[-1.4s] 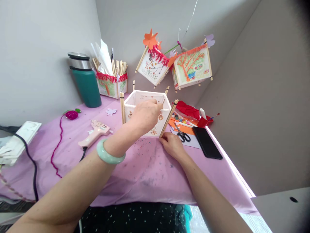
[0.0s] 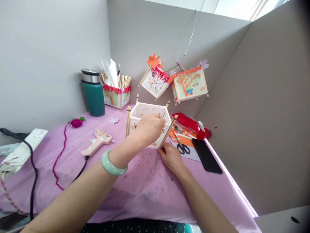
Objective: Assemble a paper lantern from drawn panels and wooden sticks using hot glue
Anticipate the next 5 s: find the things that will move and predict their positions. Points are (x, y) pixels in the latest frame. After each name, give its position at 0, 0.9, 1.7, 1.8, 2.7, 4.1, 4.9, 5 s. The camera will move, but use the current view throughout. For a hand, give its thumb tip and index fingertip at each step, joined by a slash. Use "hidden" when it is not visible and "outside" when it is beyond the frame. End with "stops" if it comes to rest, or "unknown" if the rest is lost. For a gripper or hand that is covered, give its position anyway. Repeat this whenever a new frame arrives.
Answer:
left hand: (163, 124)/(163, 126) (164, 124)/(163, 126) (164, 124)/(163, 128) (164, 124)/(162, 128) (170, 126)/(172, 125) (163, 125)/(165, 127) (172, 127)/(171, 124) (172, 127)/(171, 125)
right hand: (160, 149)/(161, 150) (170, 135)/(172, 131) (170, 130)/(170, 127) (170, 130)/(169, 127) (161, 144)/(164, 145) stops

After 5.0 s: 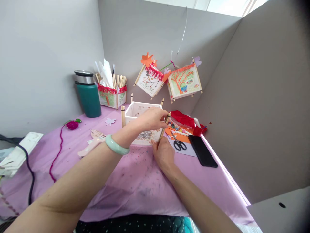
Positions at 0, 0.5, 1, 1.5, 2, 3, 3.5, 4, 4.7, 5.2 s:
left hand: (166, 125)/(165, 123) (166, 123)/(165, 123) (174, 114)/(164, 120) (160, 123)/(162, 125) (164, 124)/(166, 125) (143, 100)/(148, 99) (126, 124)/(125, 126) (125, 125)/(124, 130) (124, 140)/(123, 145) (124, 142)/(124, 143)
right hand: (156, 143)/(159, 141) (156, 143)/(159, 142) (156, 143)/(159, 142) (156, 143)/(159, 141) (158, 138)/(160, 139) (159, 136)/(161, 137) (160, 132)/(161, 135) (161, 132)/(161, 136) (157, 141)/(159, 143) (157, 144)/(160, 145)

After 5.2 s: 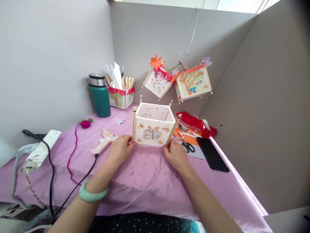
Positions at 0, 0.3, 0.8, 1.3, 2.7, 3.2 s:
left hand: (134, 142)/(133, 143) (134, 142)/(131, 145) (137, 133)/(132, 130) (137, 118)/(136, 118) (139, 118)/(139, 117) (155, 143)/(157, 143)
right hand: (165, 144)/(168, 146) (166, 145)/(167, 145) (167, 139)/(170, 138) (173, 126)/(175, 130) (176, 126)/(174, 132) (169, 146)/(166, 149)

